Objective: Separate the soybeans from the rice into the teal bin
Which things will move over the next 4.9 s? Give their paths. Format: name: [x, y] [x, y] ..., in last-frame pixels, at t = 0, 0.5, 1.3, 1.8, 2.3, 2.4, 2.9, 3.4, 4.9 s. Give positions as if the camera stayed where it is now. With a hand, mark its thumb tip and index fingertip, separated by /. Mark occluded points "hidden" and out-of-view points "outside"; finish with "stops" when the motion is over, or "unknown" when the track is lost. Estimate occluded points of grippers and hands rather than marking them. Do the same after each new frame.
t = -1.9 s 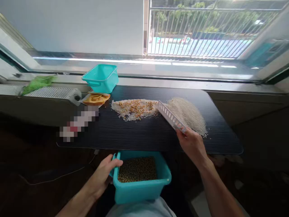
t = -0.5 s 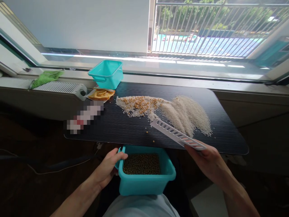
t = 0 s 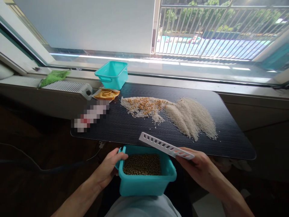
teal bin with soybeans: [146, 170] [144, 169] [144, 169] [142, 167] [120, 164] [119, 164] [137, 169] [148, 171] [145, 169]
white slotted plastic scraper: [166, 146] [181, 119] [169, 120] [168, 132] [121, 145] [123, 151] [166, 123] [182, 119] [161, 127]
left hand: [129, 154]/[125, 152] [128, 154]/[123, 152] [128, 153]/[124, 151] [126, 153]/[123, 150] [104, 153]/[104, 148] [102, 154]/[102, 148] [121, 154]/[118, 151] [130, 154]/[127, 151] [128, 153]/[124, 150]
right hand: [177, 154]/[168, 152] [187, 129]/[182, 129] [177, 130]/[172, 131] [176, 141]/[170, 140] [140, 148]/[130, 150] [140, 151]/[130, 151] [179, 136]/[171, 129] [190, 130]/[184, 129] [170, 135]/[165, 137]

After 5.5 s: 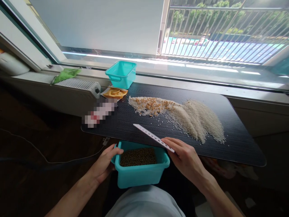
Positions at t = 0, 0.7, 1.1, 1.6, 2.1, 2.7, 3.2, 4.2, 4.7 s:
teal bin with soybeans: [141, 165] [144, 166] [145, 166] [146, 166] [146, 166] [146, 165] [135, 160] [137, 168] [152, 174]
white slotted plastic scraper: [154, 137] [174, 119] [173, 122] [168, 122] [168, 119] [175, 132] [158, 135] [165, 125] [186, 116]
left hand: [124, 150]/[121, 147] [128, 150]/[124, 147] [128, 149]/[124, 147] [128, 150]/[123, 149] [129, 150]/[125, 147] [129, 150]/[125, 148] [117, 147]/[114, 146] [122, 153]/[121, 145] [136, 155]/[133, 148]
right hand: [169, 146]/[159, 142] [183, 129]/[178, 130] [182, 130]/[176, 131] [179, 130]/[172, 128] [178, 127]/[172, 126] [186, 140]/[179, 137] [167, 146]/[159, 143] [178, 137]/[170, 130] [194, 126]/[188, 125]

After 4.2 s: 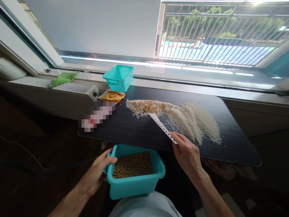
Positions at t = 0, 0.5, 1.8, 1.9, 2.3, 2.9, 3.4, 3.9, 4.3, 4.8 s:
teal bin with soybeans: [135, 172] [150, 177] [148, 172] [148, 172] [145, 170] [142, 167] [124, 159] [116, 163] [140, 172] [144, 173]
white slotted plastic scraper: [163, 128] [182, 118] [174, 127] [174, 127] [167, 128] [166, 134] [140, 145] [129, 149] [178, 131] [176, 135]
left hand: [119, 157]/[118, 149] [134, 158]/[131, 152] [131, 156]/[127, 153] [131, 155]/[126, 152] [128, 154]/[123, 152] [125, 152]/[119, 151] [107, 148]/[102, 148] [100, 153]/[100, 147] [124, 156]/[123, 152] [129, 157]/[125, 155]
right hand: [176, 139]/[168, 132] [190, 128]/[185, 127] [182, 137]/[178, 138] [182, 137]/[178, 138] [177, 137]/[173, 140] [173, 144]/[167, 143] [150, 150]/[143, 152] [147, 150]/[136, 149] [186, 141]/[180, 139] [186, 143]/[179, 141]

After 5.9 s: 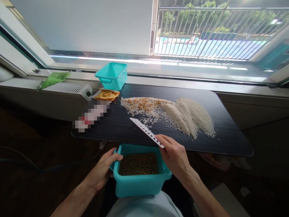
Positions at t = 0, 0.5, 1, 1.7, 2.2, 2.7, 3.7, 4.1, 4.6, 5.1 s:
white slotted plastic scraper: [147, 132] [183, 123] [180, 118] [176, 117] [180, 129] [176, 125] [172, 128] [172, 128] [169, 133] [165, 124]
right hand: [161, 142]/[152, 137] [193, 136]/[186, 129] [188, 128]/[183, 130] [183, 127]/[180, 132] [188, 141]/[182, 140] [186, 135]/[180, 134] [181, 138]/[176, 140] [181, 139]/[175, 139] [177, 144]/[172, 144] [172, 134]/[166, 131]

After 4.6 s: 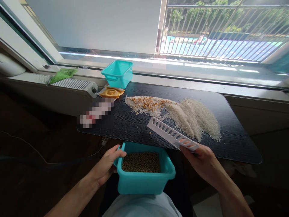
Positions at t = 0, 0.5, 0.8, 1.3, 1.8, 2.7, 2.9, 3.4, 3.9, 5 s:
teal bin with soybeans: [144, 168] [144, 169] [144, 168] [137, 165] [140, 167] [142, 168] [142, 168] [144, 170] [145, 169] hidden
white slotted plastic scraper: [172, 134] [169, 125] [184, 121] [143, 138] [184, 116] [172, 112] [172, 115] [184, 123] [180, 124] [153, 145]
left hand: [128, 152]/[124, 151] [127, 152]/[124, 148] [127, 151]/[123, 150] [120, 152]/[119, 148] [123, 152]/[122, 149] [125, 152]/[124, 149] [125, 152]/[123, 150] [128, 153]/[126, 149] [128, 153]/[126, 149] unknown
right hand: [180, 146]/[175, 146] [176, 135]/[170, 132] [187, 135]/[183, 134] [153, 150]/[147, 155] [186, 127]/[184, 127] [178, 123]/[175, 125] [178, 126]/[176, 130] [190, 137]/[187, 138] [187, 135]/[183, 138] [167, 141]/[158, 141]

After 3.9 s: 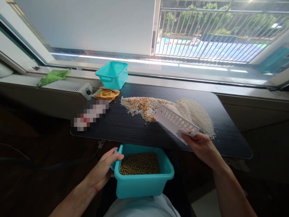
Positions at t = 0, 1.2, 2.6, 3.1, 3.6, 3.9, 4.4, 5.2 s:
teal bin with soybeans: [143, 171] hidden [147, 173] [147, 172] [145, 171] [145, 170] [141, 168] [136, 167]
white slotted plastic scraper: [176, 123] [150, 145] [181, 131] [179, 133] [176, 131] [174, 134] [170, 143] [165, 133]
right hand: [183, 134]/[179, 137] [164, 141]/[154, 141] [184, 143]/[182, 141] [181, 145]/[178, 144] [180, 143]/[177, 144] [180, 145]/[177, 147] [177, 153]/[171, 151] [169, 145]/[166, 146]

